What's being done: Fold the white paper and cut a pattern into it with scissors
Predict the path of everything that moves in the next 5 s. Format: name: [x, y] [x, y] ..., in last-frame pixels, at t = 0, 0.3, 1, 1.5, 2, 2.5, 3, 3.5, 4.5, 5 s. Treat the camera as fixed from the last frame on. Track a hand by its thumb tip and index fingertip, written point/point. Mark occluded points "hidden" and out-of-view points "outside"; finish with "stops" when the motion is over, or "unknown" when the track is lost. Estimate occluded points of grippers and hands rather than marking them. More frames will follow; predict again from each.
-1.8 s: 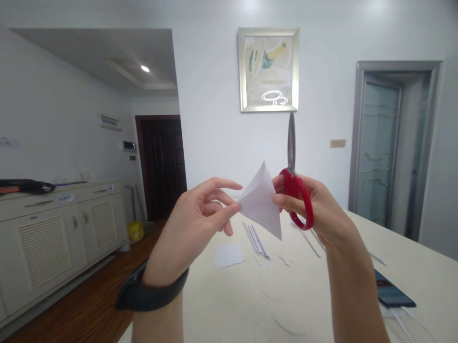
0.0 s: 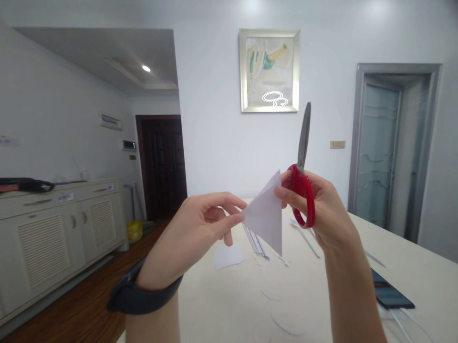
folded white paper triangle: [268, 213] [267, 217] [265, 218] [251, 213] [239, 204] [244, 205] [242, 207] [247, 209] [267, 220] [269, 210]
red-handled scissors: [301, 170] [300, 169] [305, 166] [306, 168] [304, 168] [307, 171] [305, 172] [308, 171] [292, 188] [305, 181]
left hand: [245, 215]/[248, 213] [243, 214]/[246, 213] [245, 218]/[248, 217] [233, 201]/[235, 192] [223, 188]/[220, 174] [228, 190]/[227, 176] [225, 191]/[224, 179] [230, 197]/[229, 184] [246, 209]/[241, 173] [233, 199]/[226, 167]
right hand: [275, 193]/[279, 186] [272, 188]/[282, 189] [275, 187]/[281, 186] [280, 184]/[284, 190] [278, 185]/[284, 191] [281, 189]/[288, 193] [281, 188]/[284, 194] [284, 189]/[283, 195] [273, 206]/[286, 210] [278, 203]/[292, 205]

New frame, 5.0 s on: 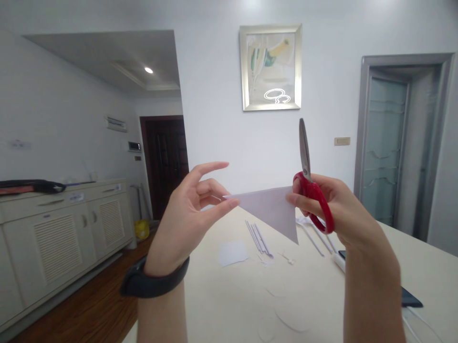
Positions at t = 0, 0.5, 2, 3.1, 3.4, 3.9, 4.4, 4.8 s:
folded white paper triangle: [273, 209] [276, 202] [251, 202] [246, 211] [247, 216] [245, 234] [243, 239] [259, 195]
red-handled scissors: [308, 179] [315, 172] [293, 186] [283, 196] [283, 199] [282, 197] [270, 208] [308, 172]
left hand: [238, 197]/[230, 167] [217, 179]/[217, 156] [240, 194]/[245, 191] [224, 183]/[230, 185] [223, 181]/[231, 188] [233, 187]/[240, 197] [244, 193]/[251, 203] [221, 186]/[228, 191]
right hand: [282, 202]/[296, 203] [288, 193]/[297, 193] [271, 209]/[279, 206] [266, 214]/[277, 218] [268, 215]/[280, 222] [268, 217]/[275, 223] [261, 222]/[270, 229] [278, 194]/[288, 200]

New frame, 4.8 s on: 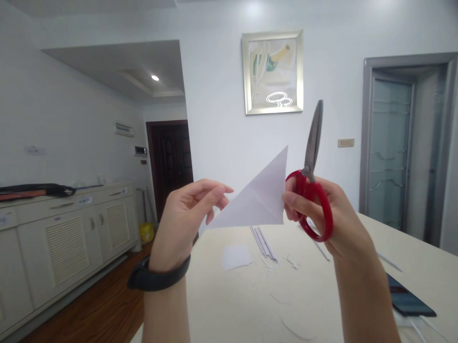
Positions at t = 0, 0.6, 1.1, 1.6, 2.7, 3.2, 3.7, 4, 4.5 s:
folded white paper triangle: [260, 198] [245, 193] [213, 178] [207, 175] [212, 177] [214, 177] stops
red-handled scissors: [308, 175] [311, 167] [333, 164] [312, 168] [260, 212] [259, 208] stops
left hand: [223, 189]/[230, 194] [266, 216]/[268, 240] [242, 197]/[244, 215] [239, 191]/[231, 221] [242, 190]/[246, 215] [247, 192]/[243, 229] [247, 192]/[243, 232] [247, 191]/[243, 232] [245, 193]/[241, 230]
right hand: [279, 197]/[289, 203] [272, 195]/[290, 198] [325, 182]/[309, 199] [304, 177]/[295, 195] [257, 228]/[261, 247] [256, 224]/[256, 241] [255, 222]/[250, 244] [256, 220]/[258, 247] [259, 228]/[261, 252]

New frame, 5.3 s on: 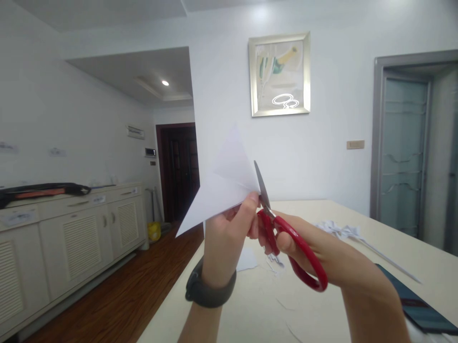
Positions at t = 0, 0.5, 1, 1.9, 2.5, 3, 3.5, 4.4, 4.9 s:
folded white paper triangle: [224, 184] [225, 184] [224, 185] [224, 185] [228, 181] [251, 181] [239, 203] stops
red-handled scissors: [268, 213] [270, 213] [269, 210] [270, 209] [272, 207] [288, 208] [278, 219] stops
left hand: [254, 196]/[250, 232] [257, 197]/[253, 234] [259, 195]/[252, 236] [258, 196]/[251, 238] [244, 193]/[246, 219] [243, 195]/[239, 184] [258, 200]/[247, 182] stops
right hand: [274, 238]/[269, 255] [270, 230]/[269, 250] [262, 230]/[268, 253] [263, 229]/[271, 250] [267, 228]/[283, 251] [281, 217]/[292, 241] [275, 235]/[292, 252] [280, 236]/[290, 255] [277, 239]/[291, 253]

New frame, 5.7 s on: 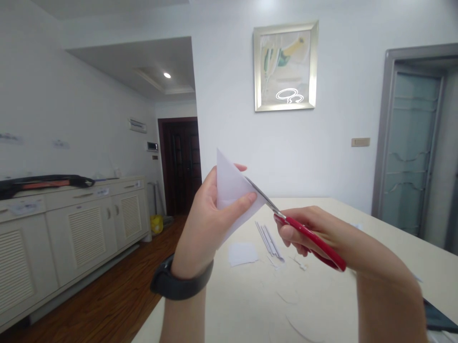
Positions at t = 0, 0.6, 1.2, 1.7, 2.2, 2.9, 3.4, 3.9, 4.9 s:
folded white paper triangle: [234, 192] [237, 196] [235, 196] [239, 199] [239, 202] stops
left hand: [256, 192]/[244, 172] [251, 187]/[246, 173] [252, 190]/[245, 172] [255, 195]/[249, 172] [256, 186]/[248, 171] [252, 191]/[252, 188] stops
right hand: [279, 231]/[298, 245] [283, 236]/[291, 253] [279, 250]/[272, 244] [272, 245]/[279, 252] [271, 235]/[285, 249] [274, 237]/[287, 252] [274, 231]/[292, 251] [274, 232]/[295, 251] [274, 228]/[296, 251]

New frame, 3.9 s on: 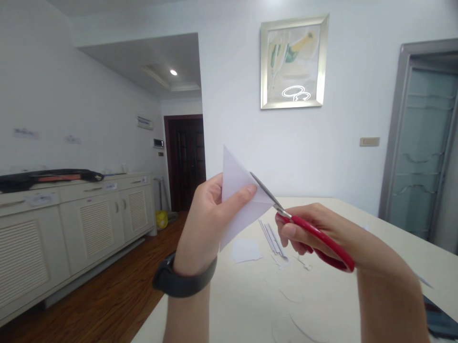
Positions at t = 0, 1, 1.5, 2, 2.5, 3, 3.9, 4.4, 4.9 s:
folded white paper triangle: [240, 199] [240, 199] [242, 204] [242, 206] [243, 206] [242, 208] [241, 208] [244, 209] [251, 209]
red-handled scissors: [283, 212] [283, 209] [284, 215] [279, 215] [283, 215] [281, 215] [281, 213] [290, 221] [303, 197]
left hand: [255, 186]/[255, 183] [254, 183]/[255, 185] [252, 179]/[253, 178] [256, 185]/[255, 185] [257, 185]/[253, 189] [254, 185]/[253, 180] [252, 182]/[253, 180] [247, 178]/[253, 178] [252, 179]/[260, 182]
right hand: [278, 230]/[299, 251] [277, 227]/[299, 250] [288, 238]/[289, 252] [286, 254]/[281, 250] [276, 238]/[291, 251] [276, 229]/[292, 250] [273, 227]/[295, 245] [287, 245]/[304, 256] [307, 218]/[293, 224]

